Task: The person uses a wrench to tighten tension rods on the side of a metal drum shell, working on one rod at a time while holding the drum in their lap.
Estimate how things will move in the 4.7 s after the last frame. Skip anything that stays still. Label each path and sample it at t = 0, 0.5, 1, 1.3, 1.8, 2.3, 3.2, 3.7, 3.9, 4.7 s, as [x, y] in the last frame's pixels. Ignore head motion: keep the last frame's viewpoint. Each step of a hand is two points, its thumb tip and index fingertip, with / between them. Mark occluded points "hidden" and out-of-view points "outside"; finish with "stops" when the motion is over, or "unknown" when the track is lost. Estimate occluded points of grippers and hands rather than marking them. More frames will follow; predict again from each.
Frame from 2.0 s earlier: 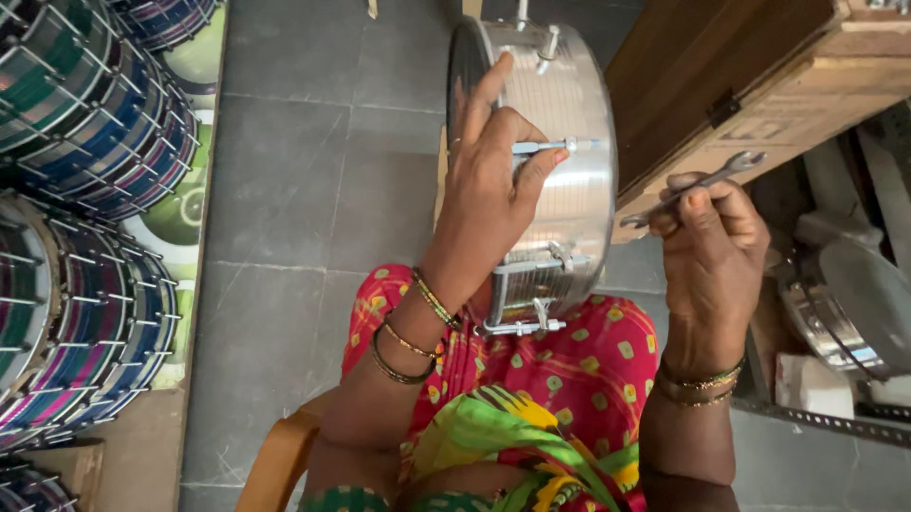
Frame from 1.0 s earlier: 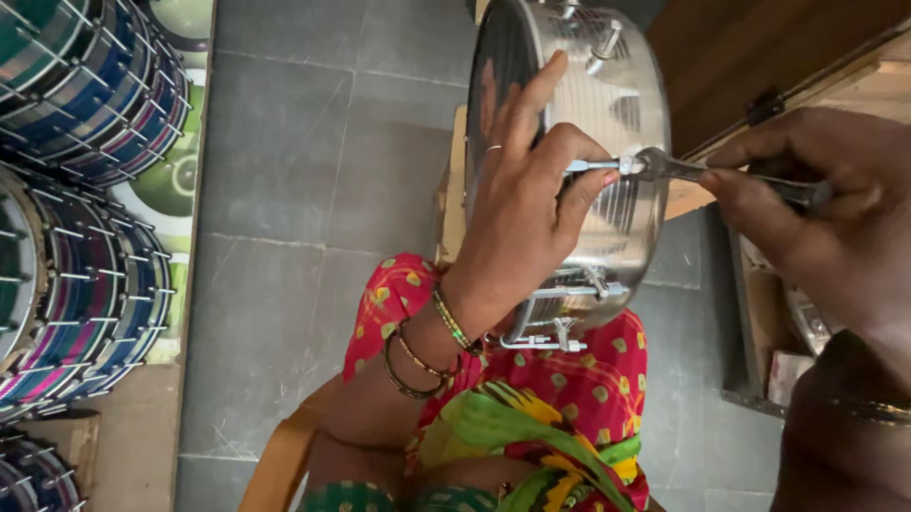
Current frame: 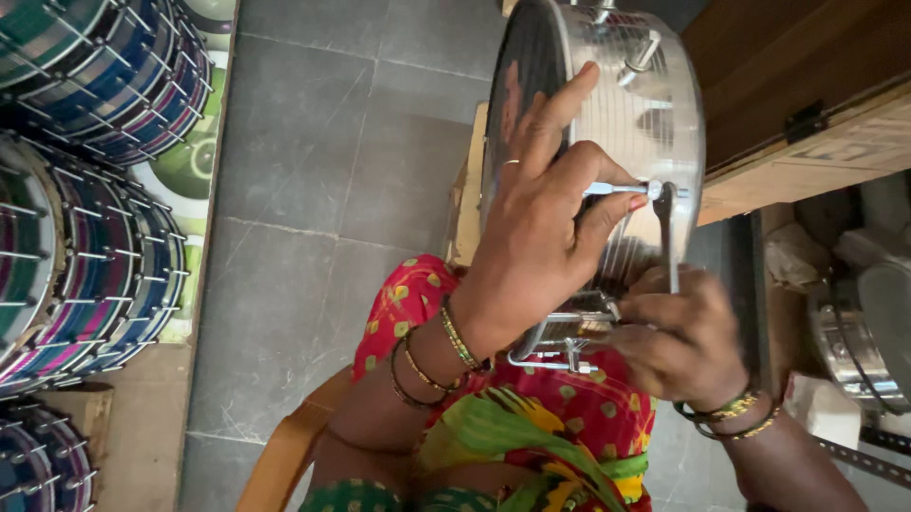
open-ended steel wrench: [670, 256] [779, 175] [710, 103] [707, 109] [767, 253] [754, 96] [744, 255] [768, 100] [731, 104] [787, 158]
hooked metal tension rod: [626, 189] [620, 180] [625, 182] [626, 185] [626, 177] [626, 176] [637, 176] [633, 177] [631, 179] [618, 173]
left hand: [639, 200]/[608, 186] [632, 187]/[606, 177] [637, 188]/[607, 177] [635, 192]/[609, 182] [635, 182]/[607, 167] [633, 185]/[609, 167] [649, 186]/[619, 172] [643, 185]/[611, 167] [642, 189]/[610, 171] [630, 180]/[606, 163]
right hand: [620, 336]/[623, 334] outside/[845, 204] outside/[719, 61] outside/[707, 48] [741, 311]/[742, 312] outside/[780, 33] [726, 330]/[715, 310] [828, 9]/[783, 77] outside/[734, 50] outside/[830, 194]

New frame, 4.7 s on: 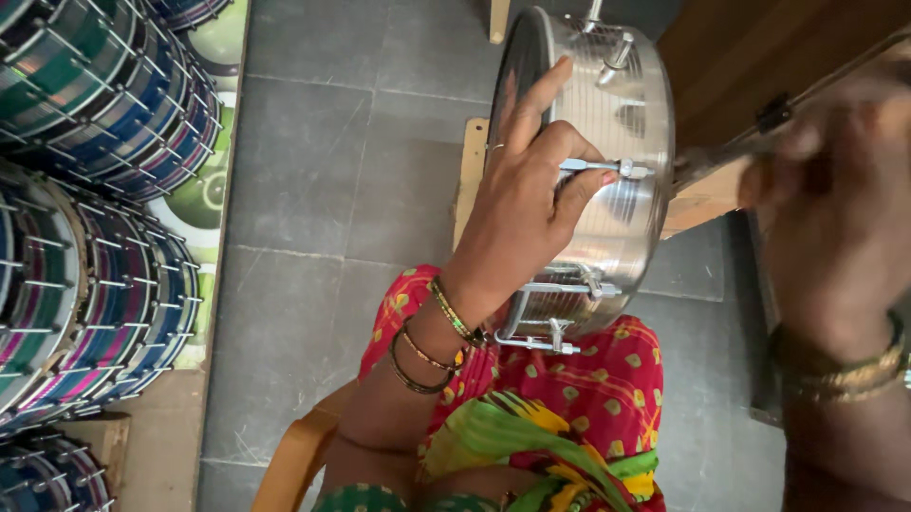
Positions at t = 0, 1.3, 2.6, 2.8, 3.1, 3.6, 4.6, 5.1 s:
open-ended steel wrench: [752, 145] [749, 109] [732, 95] [700, 87] [652, 222] hidden hidden hidden
right hand: [869, 130]/[794, 175] [810, 47]/[795, 62] [763, 7]/[741, 45] outside/[690, 42] [632, 289]/[619, 281] [684, 161]/[684, 167] [705, 168]/[690, 136] [660, 180]/[672, 141]

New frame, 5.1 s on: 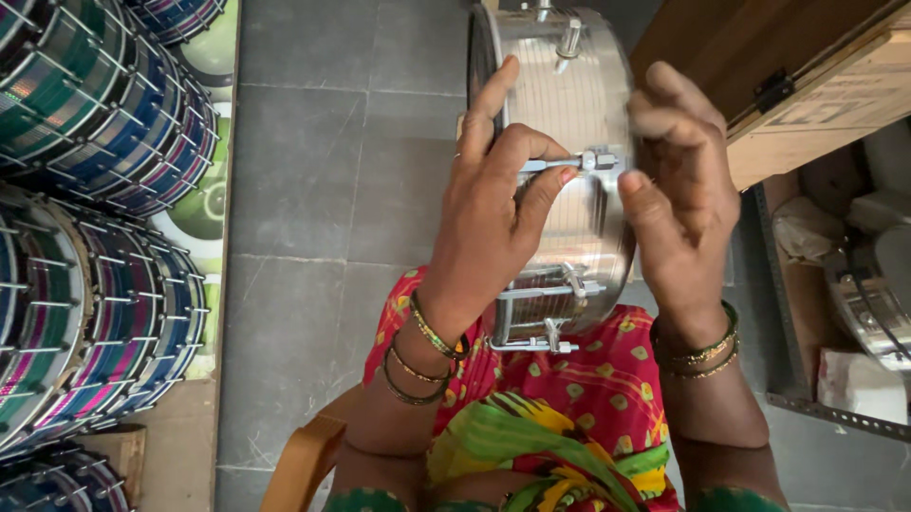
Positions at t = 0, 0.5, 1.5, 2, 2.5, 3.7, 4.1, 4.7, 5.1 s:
steel drum shell: [552, 171] [555, 164] [518, 167] [582, 167] [566, 156] [546, 136] stops
hooked metal tension rod: [567, 162] [566, 160] [474, 151] [503, 139] [534, 127] [557, 129] [561, 127] [557, 130] [553, 129]
left hand: [567, 167]/[551, 162] [571, 164]/[554, 159] [447, 169]/[423, 150] unknown
right hand: [624, 172]/[633, 132] [618, 167]/[607, 160] [526, 174]/[527, 135] [521, 133]/[541, 90] [561, 153]/[568, 120] [617, 132]/[622, 109] [626, 123]/[620, 96] [613, 140]/[614, 115] [613, 144]/[620, 116]

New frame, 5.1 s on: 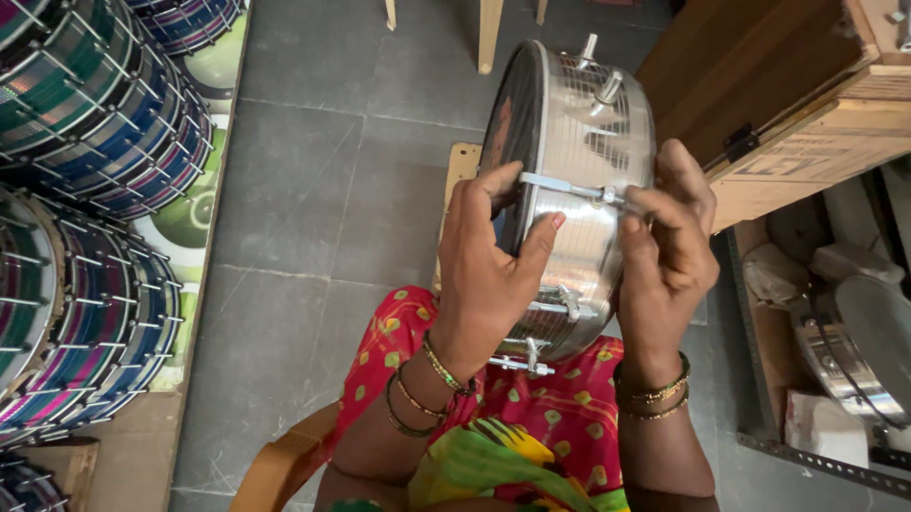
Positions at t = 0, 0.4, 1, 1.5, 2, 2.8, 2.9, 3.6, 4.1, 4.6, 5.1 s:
hooked metal tension rod: [574, 189] [573, 191] [581, 185] [579, 182] [572, 185] [579, 189] [586, 190] [630, 190] [659, 201] [626, 164] [735, 130]
left hand: [555, 219]/[512, 168] [557, 217]/[511, 178] [559, 210]/[516, 173] [549, 205]/[510, 167] [544, 204]/[509, 172] [530, 204]/[517, 177] [535, 209]/[526, 181] [519, 229]/[564, 172] [525, 234]/[574, 186] [534, 238]/[584, 196] [517, 232]/[562, 193]
right hand: [631, 210]/[638, 183] [631, 211]/[638, 179] [643, 209]/[643, 170] [625, 198]/[624, 172] [627, 198]/[627, 169] [615, 197]/[626, 174] [621, 197]/[632, 177] [678, 195]/[700, 173] [703, 213]/[726, 208] [644, 132]/[645, 98] [771, 116]/[790, 99]

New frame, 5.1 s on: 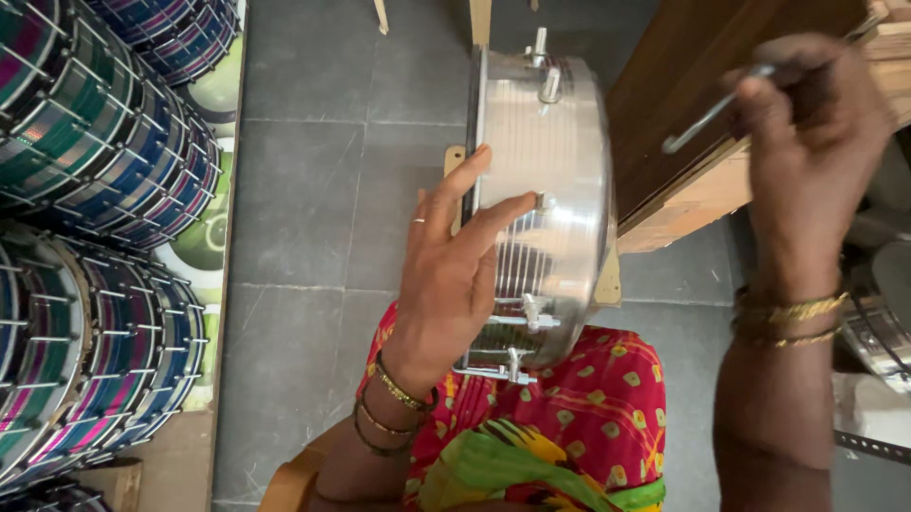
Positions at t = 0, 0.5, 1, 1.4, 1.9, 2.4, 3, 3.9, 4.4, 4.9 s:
steel drum shell: [538, 208] [542, 210] [546, 215] [547, 214] [538, 212] [525, 223] [534, 239] [528, 239] stops
open-ended steel wrench: hidden hidden hidden hidden hidden hidden [672, 214] [731, 258] [761, 210] [670, 184]
left hand: [491, 240]/[530, 197] [499, 250]/[540, 206] [518, 238]/[537, 213] [534, 338]/[520, 303] [508, 305]/[490, 292] [504, 205]/[484, 193] [536, 243]/[522, 226] [563, 247]/[542, 223] [577, 255]/[567, 234] [584, 257]/[562, 236]
right hand: [751, 92]/[769, 73] outside [732, 135]/[738, 120] [595, 237]/[624, 205] [594, 233]/[628, 202] [608, 230]/[618, 212] [673, 215]/[672, 203] [722, 268]/[744, 247] [739, 166]/[739, 177] [693, 78]/[677, 154]

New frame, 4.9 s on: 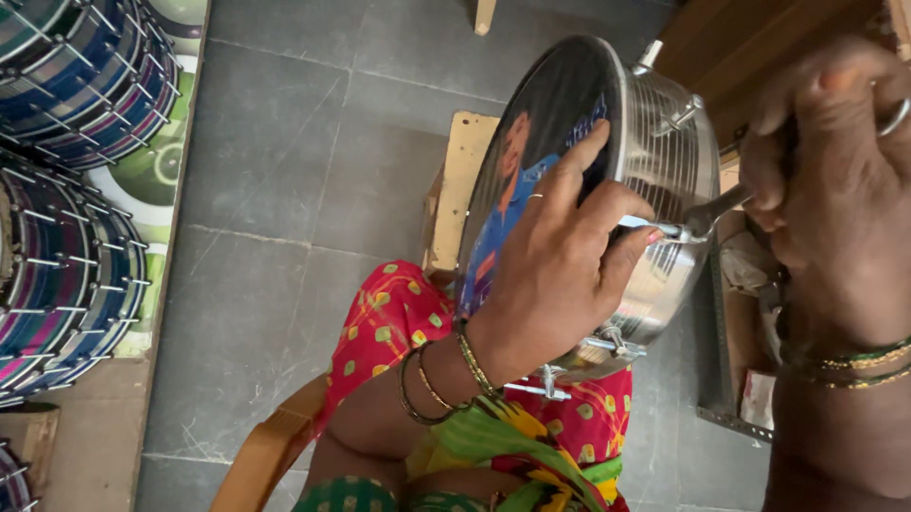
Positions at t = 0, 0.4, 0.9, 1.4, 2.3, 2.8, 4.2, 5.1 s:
steel drum shell: [591, 210] [593, 209] [597, 210] [599, 210] [604, 226] [616, 220] [608, 224] [583, 218]
open-ended steel wrench: [776, 174] [772, 176] [769, 207] [711, 277] [763, 176] [704, 274] [771, 245] [706, 264]
left hand: [657, 237]/[638, 211] [648, 238]/[628, 215] [648, 227]/[635, 206] [653, 206]/[636, 189] [662, 237]/[645, 214] [653, 214]/[636, 196] [614, 259]/[601, 240] [586, 271]/[572, 245]
right hand: [850, 63]/[784, 144] [889, 77]/[803, 124] outside/[826, 178] [688, 338]/[704, 318] [830, 57]/[774, 109] [688, 314]/[686, 334] [820, 209]/[795, 189] [752, 185]/[720, 238]

